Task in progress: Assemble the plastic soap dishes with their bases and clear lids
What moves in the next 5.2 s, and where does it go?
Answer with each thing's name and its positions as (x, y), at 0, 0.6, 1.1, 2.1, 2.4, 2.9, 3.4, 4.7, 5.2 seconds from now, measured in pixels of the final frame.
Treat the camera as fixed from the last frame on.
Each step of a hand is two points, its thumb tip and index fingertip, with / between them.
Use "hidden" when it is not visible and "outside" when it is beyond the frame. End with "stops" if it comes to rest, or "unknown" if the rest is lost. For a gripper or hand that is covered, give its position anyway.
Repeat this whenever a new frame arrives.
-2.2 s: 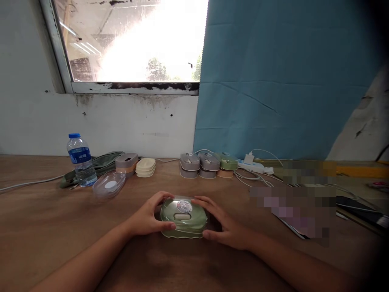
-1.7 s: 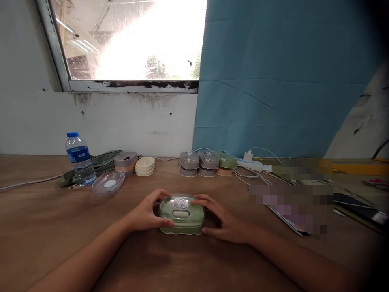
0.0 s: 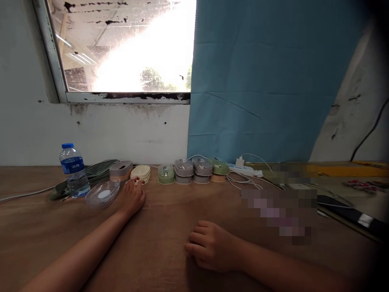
cream soap dish base: (141, 170) (144, 170) (166, 188) (177, 225) (179, 225) (179, 240) (177, 242) stops
gray slotted soap dish insert: (121, 167) (121, 167) (121, 167) (126, 166) (138, 156) (179, 220) (177, 225) (179, 226) (180, 227)
clear lid with sticker: (103, 193) (103, 193) (103, 193) (103, 193) (103, 193) (103, 193) (103, 193) (175, 201) (170, 196)
left hand: (142, 191)/(145, 183) (143, 176)/(145, 175) (156, 195)/(155, 195) (129, 174)/(126, 173) (138, 166)/(134, 161) (163, 240)/(170, 228) (134, 188)/(138, 187) (154, 203)/(153, 195) (162, 230)/(158, 220)
right hand: (193, 252)/(190, 252) (196, 243)/(189, 239) (199, 237)/(187, 228) (200, 236)/(193, 233) (198, 236)/(189, 210) (197, 246)/(184, 213) (197, 244)/(184, 218) (198, 230)/(192, 199) (196, 241)/(188, 207)

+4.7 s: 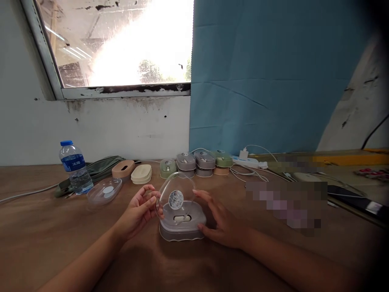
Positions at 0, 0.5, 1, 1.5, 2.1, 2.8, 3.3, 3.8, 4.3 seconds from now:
cream soap dish base: (182, 238) (182, 238) (183, 238) (183, 238) (183, 238) (184, 238) (184, 239) (179, 222) (172, 227)
gray slotted soap dish insert: (182, 221) (184, 221) (184, 221) (184, 222) (183, 222) (183, 222) (183, 222) (179, 209) (172, 211)
clear lid with sticker: (177, 195) (173, 190) (170, 202) (175, 213) (181, 213) (183, 214) (183, 214) (179, 201) (172, 200)
left hand: (156, 198)/(154, 190) (165, 225)/(160, 215) (172, 234)/(168, 201) (178, 237)/(182, 199) (162, 238)/(164, 193) (167, 243)/(170, 203) (166, 244)/(170, 204) (155, 204)/(157, 202) (161, 202)/(164, 200)
right hand: (202, 224)/(194, 193) (200, 235)/(191, 201) (199, 234)/(190, 206) (195, 248)/(190, 202) (199, 226)/(192, 200) (200, 233)/(190, 204) (203, 237)/(191, 206) (200, 231)/(188, 195) (203, 237)/(182, 207)

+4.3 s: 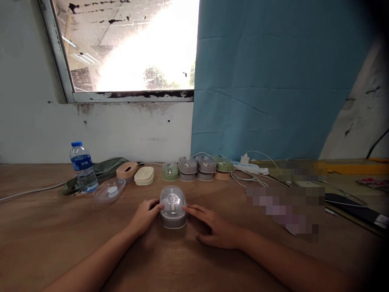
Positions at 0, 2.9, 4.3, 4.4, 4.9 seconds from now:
gray slotted soap dish insert: (173, 212) (170, 166) stops
clear lid with sticker: (173, 201) (170, 161) stops
cream soap dish base: (144, 174) (144, 174) (179, 165) (183, 183) (185, 212)
left hand: (163, 202)/(166, 201) (161, 160)/(160, 161) (164, 176)/(165, 172) (168, 192)/(172, 187) (166, 221)/(173, 217)
right hand: (202, 237)/(184, 207) (200, 231)/(190, 218) (206, 216)/(204, 192) (205, 218)/(204, 192) (203, 226)/(196, 216)

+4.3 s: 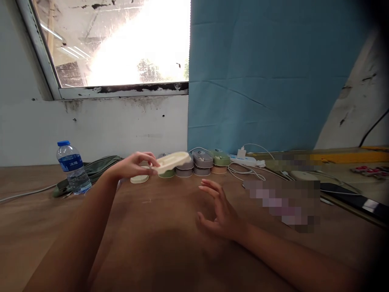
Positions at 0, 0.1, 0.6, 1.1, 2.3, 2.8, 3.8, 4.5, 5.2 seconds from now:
cream soap dish base: (172, 161) (177, 180) (181, 209) (180, 209) (181, 211) (181, 216) (181, 221) stops
pink slotted soap dish insert: (122, 168) (122, 168) (122, 168) (124, 166) (177, 188) (180, 198) (181, 207) stops
left hand: (156, 174)/(158, 169) (161, 191)/(166, 185) (161, 219)/(168, 215) (127, 170)/(126, 168) (163, 197)/(165, 189) (164, 205)/(167, 198) (159, 213)/(166, 209) (159, 215)/(166, 213) (159, 217)/(166, 213)
right hand: (202, 213)/(200, 188) (201, 215)/(199, 189) (199, 223)/(192, 213) (199, 222)/(194, 218) (200, 213)/(196, 185) (200, 211)/(193, 198) (202, 221)/(195, 208) (202, 222)/(196, 213) (201, 223)/(196, 213)

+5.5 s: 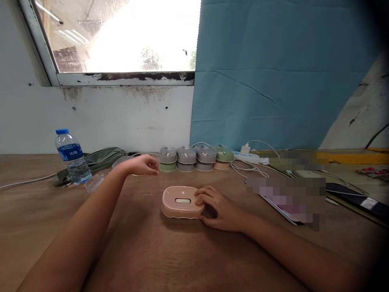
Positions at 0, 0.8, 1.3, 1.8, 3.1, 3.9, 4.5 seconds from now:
clear lid with sticker: (96, 182) (110, 182) (110, 177) (135, 155) (175, 170) (182, 173) (185, 188)
left hand: (157, 175)/(156, 175) (116, 184)/(116, 182) (116, 180)/(116, 178) (133, 149)/(137, 145) (164, 184)/(160, 175) (172, 192)/(184, 145) (174, 200)/(183, 173)
right hand: (204, 217)/(198, 207) (204, 217)/(198, 207) (204, 217)/(199, 208) (203, 218)/(198, 207) (203, 224)/(189, 198) (205, 219)/(192, 192) (201, 215)/(196, 184)

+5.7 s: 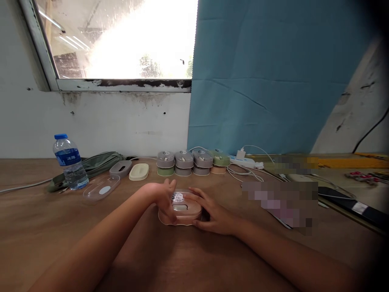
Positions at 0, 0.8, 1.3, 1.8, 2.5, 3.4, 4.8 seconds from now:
cream soap dish base: (181, 223) (182, 228) (182, 228) (182, 228) (181, 230) (187, 212) (176, 216)
pink slotted soap dish insert: (181, 210) (183, 213) (183, 213) (183, 213) (182, 214) (189, 203) (176, 203)
clear lid with sticker: (182, 203) (183, 205) (183, 205) (183, 206) (182, 207) (189, 196) (176, 195)
cream soap dish base: (139, 172) (139, 172) (139, 172) (139, 172) (139, 172) (136, 189) (126, 217)
left hand: (174, 222)/(177, 186) (188, 233)/(179, 187) (181, 230)/(179, 185) (179, 229)/(177, 184) (185, 234)/(178, 185) (142, 195)/(142, 192) (144, 198)/(150, 185)
right hand: (196, 224)/(185, 197) (199, 226)/(185, 197) (199, 227)/(185, 196) (197, 227)/(184, 197) (197, 232)/(184, 199) (199, 218)/(193, 192) (202, 222)/(184, 200)

